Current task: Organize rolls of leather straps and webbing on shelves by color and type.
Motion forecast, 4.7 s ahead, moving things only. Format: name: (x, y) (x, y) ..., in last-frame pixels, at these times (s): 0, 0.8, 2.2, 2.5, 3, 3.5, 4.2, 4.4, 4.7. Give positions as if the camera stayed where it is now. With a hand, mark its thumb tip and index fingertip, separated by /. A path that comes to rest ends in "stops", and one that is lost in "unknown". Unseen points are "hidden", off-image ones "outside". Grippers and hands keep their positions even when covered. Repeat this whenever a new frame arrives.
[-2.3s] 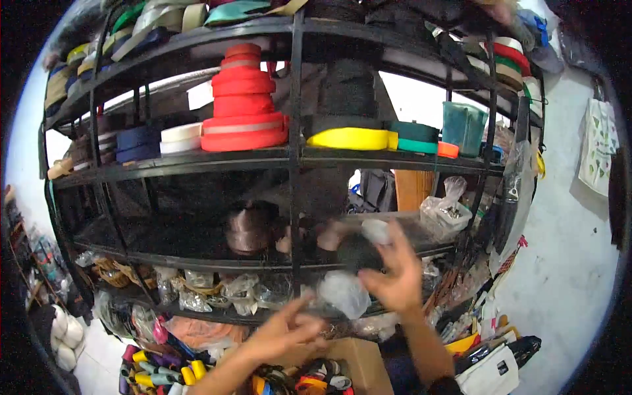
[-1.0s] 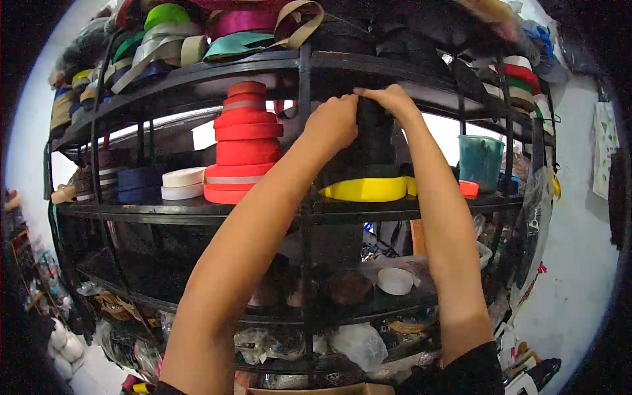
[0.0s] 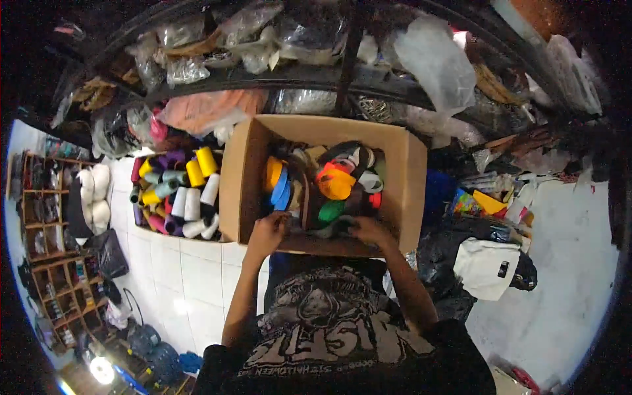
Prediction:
left hand: (283, 223)/(287, 215) (278, 251)/(280, 239) unknown

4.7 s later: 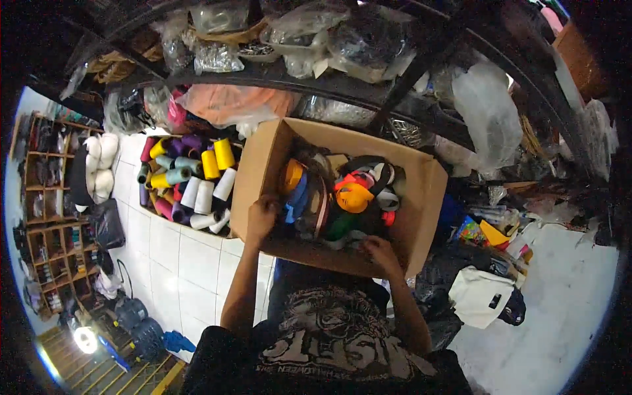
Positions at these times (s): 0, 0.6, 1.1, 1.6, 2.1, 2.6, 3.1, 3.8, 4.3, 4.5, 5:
green webbing roll with loose end: hidden hidden hidden hidden hidden hidden (355, 185) (377, 227) (388, 221) (400, 237) (404, 203)
green webbing roll: (344, 226) (344, 226) (344, 226) (346, 225) (348, 224) (350, 224) (350, 224) (357, 231) (343, 197) (327, 199) (331, 188)
left hand: (274, 200)/(278, 197) (295, 241)/(297, 234) (288, 239)/(289, 233) (286, 240)/(288, 235) (286, 239)/(285, 234) (292, 233)/(293, 229) (313, 193)/(339, 196) (355, 237)/(358, 188) (308, 185)/(330, 164) (310, 193)/(316, 167) (310, 184)/(316, 164)
right hand: (366, 241)/(364, 238) (354, 226)/(360, 222) (339, 218)/(348, 212) (338, 233)/(344, 211) (341, 233)/(363, 216) (353, 230)/(369, 205) (372, 233)/(384, 189) (377, 230)/(399, 193) (420, 215)/(391, 191) (448, 235)/(408, 203) (423, 207)/(408, 186)

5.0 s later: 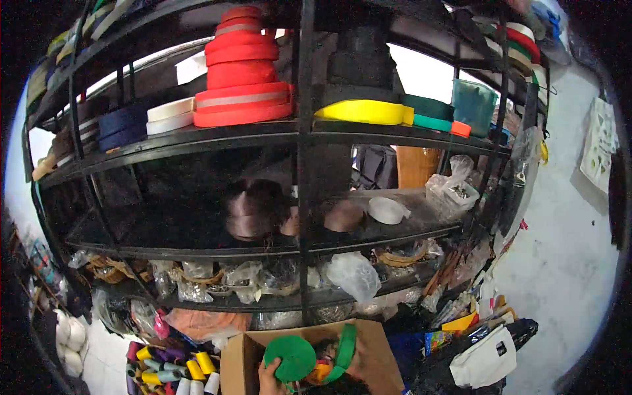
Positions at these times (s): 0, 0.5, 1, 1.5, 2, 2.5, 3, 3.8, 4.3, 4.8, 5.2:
green webbing roll with loose end: (345, 351) (462, 170) (417, 91) (419, 90) (433, 73) (423, 91) stops
green webbing roll: (289, 358) (285, 355) (297, 355) (292, 358) (295, 356) (295, 356) (292, 358) (344, 307) (457, 63) (424, 79) (428, 80)
left hand: (276, 361)/(275, 351) (273, 356)/(273, 346) (283, 359)/(281, 350) (279, 361)/(276, 352) (281, 361)/(279, 353) (283, 360)/(280, 352) (280, 360)/(277, 352) (309, 315)/(312, 297) (305, 328)/(308, 312) (297, 333)/(300, 317) (292, 346)/(298, 339)
right hand: (355, 345)/(342, 340) (479, 194)/(487, 171) (424, 96)/(413, 82) (419, 92)/(415, 82) (438, 69)/(442, 67) (445, 83)/(444, 85) (447, 88)/(451, 90) (379, 295)/(372, 284) (472, 80)/(473, 59) (428, 82)/(421, 72) (456, 87)/(453, 80)

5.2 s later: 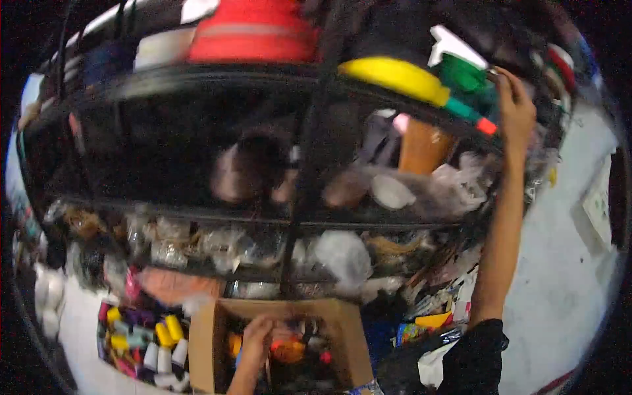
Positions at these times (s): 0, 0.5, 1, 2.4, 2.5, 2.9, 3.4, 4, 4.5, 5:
bright blue webbing roll: hidden (242, 351) (242, 351) (283, 356) (290, 358) (287, 378) (288, 323) (92, 50) (109, 35) (116, 37)
light blue webbing roll: hidden (239, 356) (245, 351) (282, 366) (288, 366) (277, 369) (217, 341) (111, 267) (106, 251) (117, 257)
left hand: (267, 321)/(274, 314) (236, 357)/(232, 353) (251, 366)/(239, 356) (262, 362)/(260, 349) (266, 362)/(263, 354) (243, 362)/(250, 359) (205, 353)/(205, 341) (103, 294)/(95, 272) (97, 271)/(93, 256) (106, 273)/(104, 260)
right hand: (499, 80)/(496, 71) (312, 368)/(310, 365) (327, 373)/(328, 369) (303, 360)/(298, 351) (305, 360)/(300, 352) (304, 370)/(304, 366) (316, 333)/(311, 314) (115, 65)/(109, 29) (127, 27)/(117, 19) (143, 32)/(125, 24)

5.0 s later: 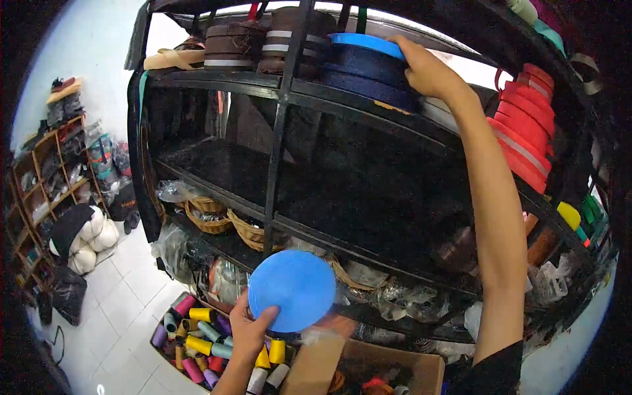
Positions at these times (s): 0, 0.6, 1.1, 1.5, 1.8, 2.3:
bright blue webbing roll: (367, 45) (383, 51) stops
light blue webbing roll: (291, 290) (334, 216) (412, 5) (393, 25) (382, 37) (409, 52)
left hand: (276, 308)/(266, 288) (298, 252)/(293, 210) (391, 28)/outside (358, 19)/(371, 2) (341, 27)/(362, 15) (314, 50)/(335, 37)
right hand: (410, 67)/(386, 40) (412, 219)/(395, 182) (456, 34)/(460, 11) (422, 45)/(423, 26) (425, 54)/(415, 40) (518, 109)/(503, 83)

